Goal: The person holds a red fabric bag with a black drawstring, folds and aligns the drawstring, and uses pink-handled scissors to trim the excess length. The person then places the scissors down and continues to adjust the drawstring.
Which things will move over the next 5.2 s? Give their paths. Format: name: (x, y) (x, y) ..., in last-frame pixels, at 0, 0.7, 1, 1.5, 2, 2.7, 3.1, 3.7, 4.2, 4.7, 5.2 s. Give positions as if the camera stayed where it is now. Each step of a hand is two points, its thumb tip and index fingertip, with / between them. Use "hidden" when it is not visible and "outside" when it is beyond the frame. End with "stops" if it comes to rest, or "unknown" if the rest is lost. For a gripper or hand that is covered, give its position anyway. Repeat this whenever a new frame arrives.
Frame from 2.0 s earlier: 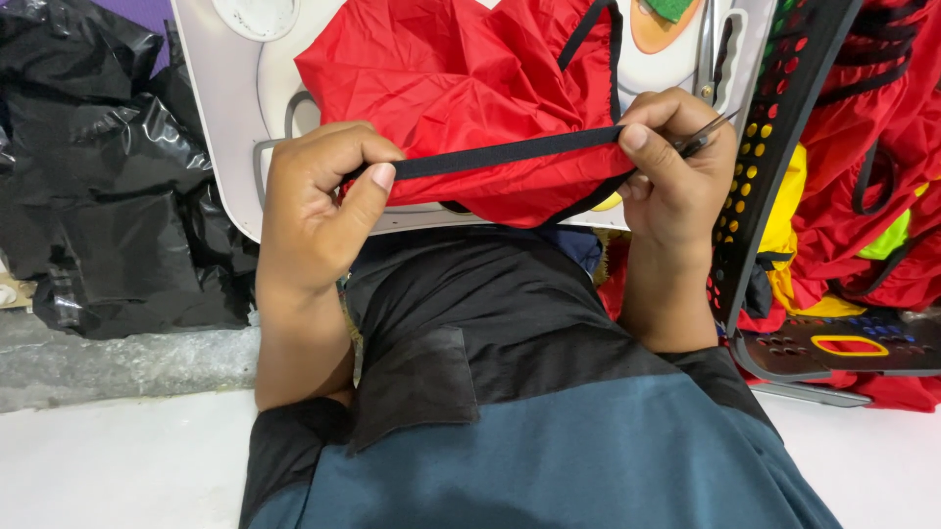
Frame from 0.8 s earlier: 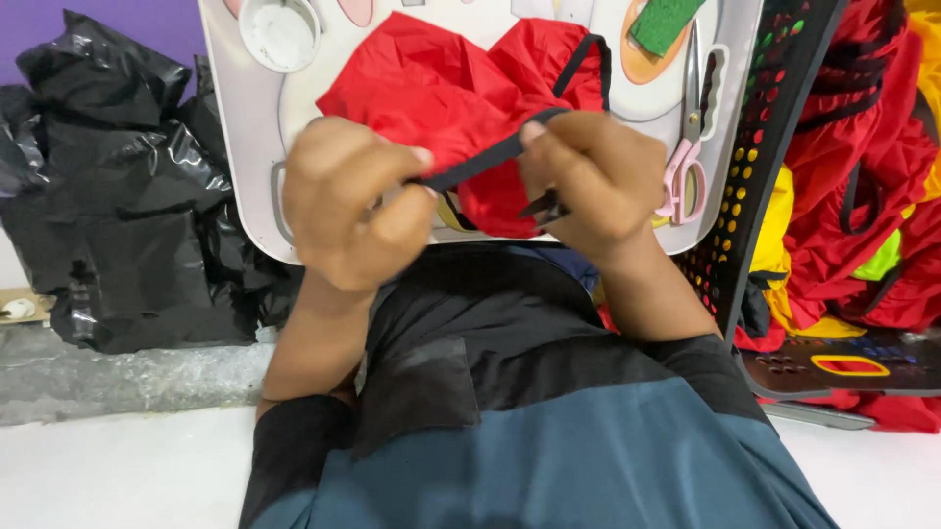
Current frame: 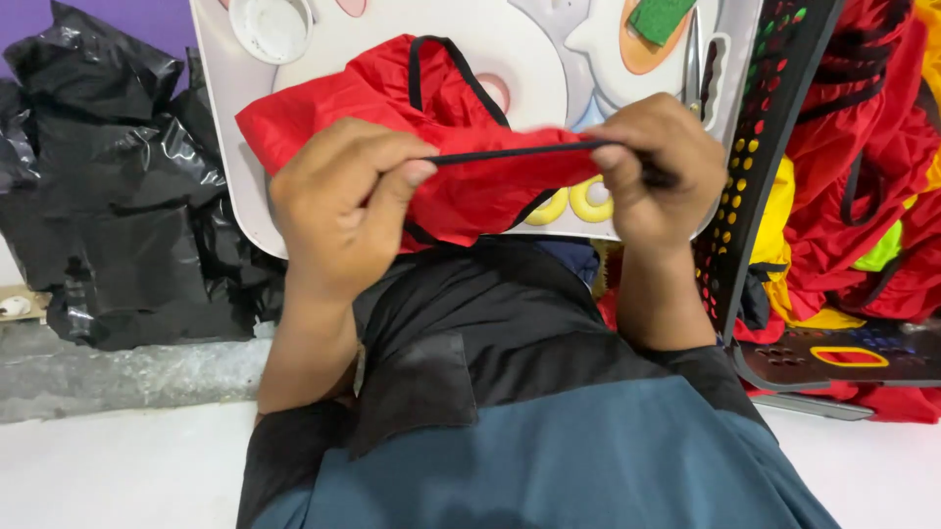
red fabric bag with black trim: (426, 135) (458, 150) (458, 151) (418, 145) (429, 135) (451, 143) (480, 151) (476, 127) (471, 122) (456, 115) (441, 98)
black thread snips: (657, 173) (748, 174) (733, 169) (727, 182) (642, 185) (688, 176) (747, 198) (667, 201) (693, 205) (654, 186) (619, 198)
left hand: (426, 150)/(429, 154) (423, 162)/(404, 195) (424, 182)/(390, 188) (399, 159)/(365, 168) (470, 170)/(459, 162) (453, 133)/(454, 141) (510, 137)/(499, 142) (435, 108)/(454, 137) (391, 113)/(421, 152) (488, 136)/(485, 133) (523, 165)/(505, 164)
right hand: (601, 150)/(593, 137) (681, 151)/(678, 164) (664, 158)/(658, 171) (656, 155)/(654, 172) (588, 164)/(578, 107) (608, 145)/(618, 141) (669, 157)/(679, 156) (677, 162)/(675, 163) (689, 168)/(699, 170) (590, 159)/(625, 156) (551, 165)/(560, 152)

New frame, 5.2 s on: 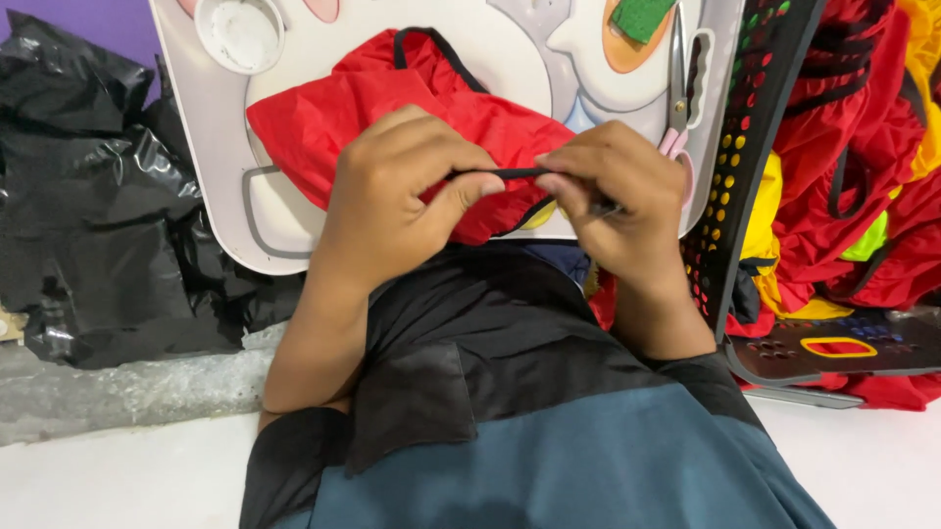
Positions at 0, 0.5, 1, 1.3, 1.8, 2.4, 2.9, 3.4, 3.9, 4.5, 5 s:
red fabric bag with black trim: (419, 110) (427, 121) (427, 119) (438, 125) (435, 127) (436, 132) (431, 134) (434, 140) (428, 114) (443, 120) (446, 117)
black thread snips: (607, 207) (643, 180) (629, 183) (605, 203) (622, 196) (649, 205) (636, 173) (660, 154) (564, 195) (585, 186) (568, 212)
left hand: (507, 177)/(489, 176) (467, 162)/(453, 191) (461, 171)/(468, 145) (416, 142)/(424, 151) (398, 174)/(393, 200) (383, 174)/(387, 207) (409, 173)/(406, 196) (396, 166)/(396, 200) (500, 198)/(473, 167) (427, 174)/(428, 171) (432, 174)/(435, 166)
right hand: (536, 176)/(545, 162) (573, 156)/(574, 168) (563, 163)/(567, 172) (533, 192)/(545, 163) (628, 155)/(633, 158) (660, 167)/(660, 174) (580, 146)/(580, 159) (601, 130)/(603, 141) (497, 185)/(503, 166) (515, 172)/(534, 161) (525, 155)/(527, 156)

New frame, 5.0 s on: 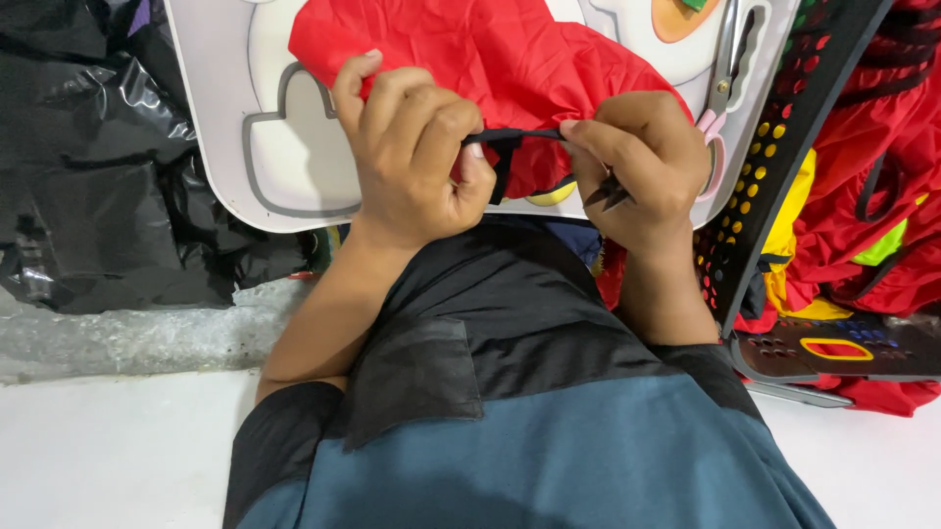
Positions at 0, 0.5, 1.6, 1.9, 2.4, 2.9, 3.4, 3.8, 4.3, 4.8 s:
red fabric bag with black trim: (488, 71) (498, 67) (511, 78) (511, 80) (512, 79) (513, 67) (531, 43) (532, 41) (523, 34) (523, 30)
black thread snips: (610, 191) (653, 160) (614, 215) (617, 213) (585, 238) (607, 155) (604, 142) (569, 145) (562, 133) (559, 132)
left hand: (467, 135)/(469, 126) (456, 102)/(468, 125) (473, 139)/(462, 167) (466, 149)/(460, 165) (490, 153)/(485, 145) (503, 122)/(458, 104) (515, 96)/(467, 78) (519, 101)/(473, 87) (512, 99)/(469, 91) (507, 102)/(471, 95)
right hand: (570, 123)/(572, 124) (592, 108)/(598, 117) (610, 125)/(620, 149) (608, 124)/(618, 152) (585, 140)/(588, 154) (540, 119)/(583, 92) (587, 157)/(632, 96) (548, 147)/(585, 112) (541, 142)/(582, 107) (541, 141)/(583, 106)

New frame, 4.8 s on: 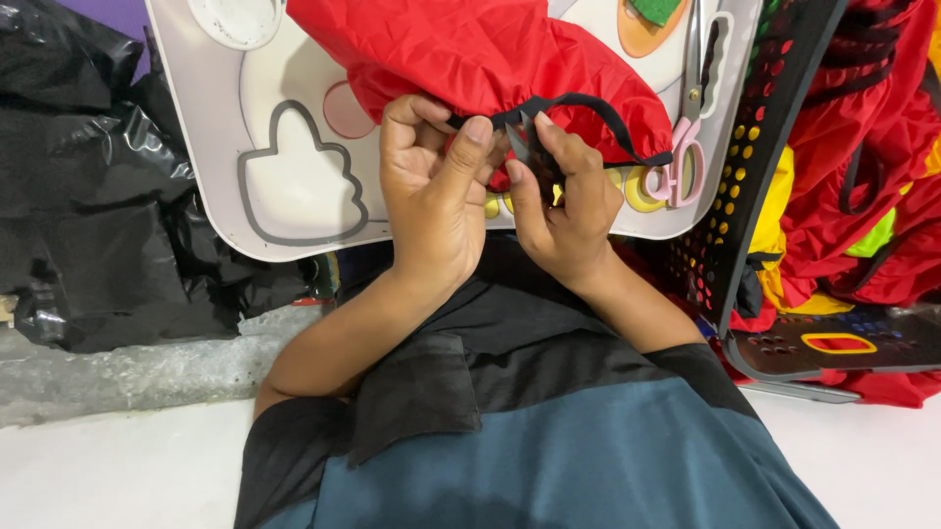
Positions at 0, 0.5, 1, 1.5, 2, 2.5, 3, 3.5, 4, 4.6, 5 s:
red fabric bag with black trim: (485, 62) (486, 72) (487, 72) (488, 75) (490, 76) stops
black thread snips: (532, 151) (531, 151) (525, 151) (521, 150) (520, 152) (518, 148) (514, 146) (515, 148) (513, 149) (513, 159) (513, 158)
right hand: (516, 161)/(551, 125) (514, 159)/(547, 125) (509, 162)/(537, 131) (504, 162)/(536, 129) (501, 164)/(535, 129) (509, 161)/(532, 137) (504, 157)/(523, 127) (506, 160)/(524, 130) (517, 160)/(524, 139) (502, 180)/(527, 137) (503, 181)/(529, 139)

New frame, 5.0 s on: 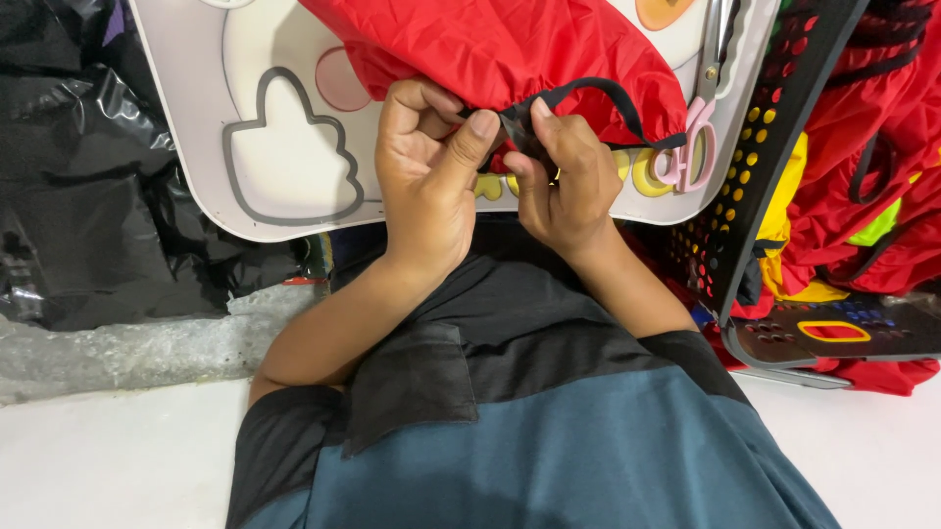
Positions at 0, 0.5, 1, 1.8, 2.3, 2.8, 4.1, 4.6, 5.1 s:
red fabric bag with black trim: (503, 53) (502, 52) (501, 52) (493, 48) (495, 48) (483, 47) (490, 56) (493, 52) (479, 28)
black thread snips: (523, 137) (530, 135) (532, 135) (541, 129) (541, 131) (534, 130) (545, 137) (540, 132) (564, 93)
left hand: (487, 120)/(452, 118) (486, 118)/(450, 115) (490, 119)/(456, 113) (489, 117)/(457, 112) (492, 118)/(460, 113) (477, 114)/(472, 91) (493, 126)/(481, 108) (497, 127)/(482, 104) (493, 89)/(484, 65)
right hand: (512, 161)/(541, 116) (525, 156)/(541, 118) (523, 159)/(551, 114) (533, 155)/(556, 110) (539, 150)/(553, 119) (525, 153)/(546, 114) (554, 156)/(562, 113) (552, 144)/(555, 116) (562, 115)/(575, 60)

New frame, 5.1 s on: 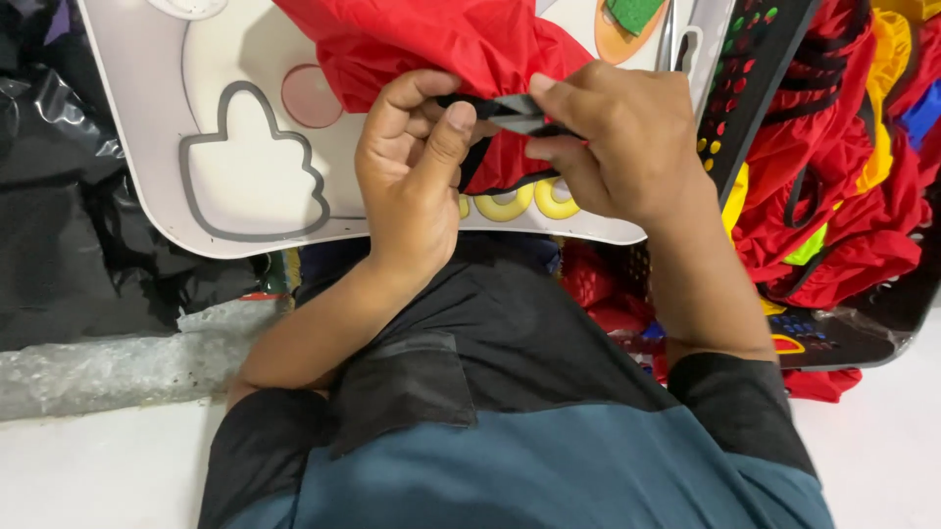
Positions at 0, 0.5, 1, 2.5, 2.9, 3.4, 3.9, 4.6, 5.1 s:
red fabric bag with black trim: (448, 51) (457, 73) (489, 74) (480, 80) (479, 85) (507, 74) (467, 74) (405, 72) (384, 75)
black thread snips: (529, 116) (527, 153) (548, 151) (557, 163) (632, 151) (587, 177) (683, 24) (600, 45) (600, 45)
pink-handled scissors: (666, 41) (666, 41) (666, 41) (666, 41) (666, 41) (666, 41) (666, 41) (645, 130) (635, 154)
left hand: (461, 111)/(452, 86) (484, 139)/(474, 114) (489, 142)/(475, 116) (499, 142)/(484, 120) (492, 142)/(484, 118) (507, 155)/(478, 139) (426, 140)/(376, 110) (440, 133)/(427, 105) (440, 140)/(426, 108)
right hand: (527, 138)/(540, 86) (541, 138)/(546, 114) (534, 160)/(536, 109) (544, 155)/(555, 127) (607, 145)/(599, 89) (534, 154)/(538, 141) (635, 4)/outside (634, 168)/(660, 178) (644, 196)/(639, 205)

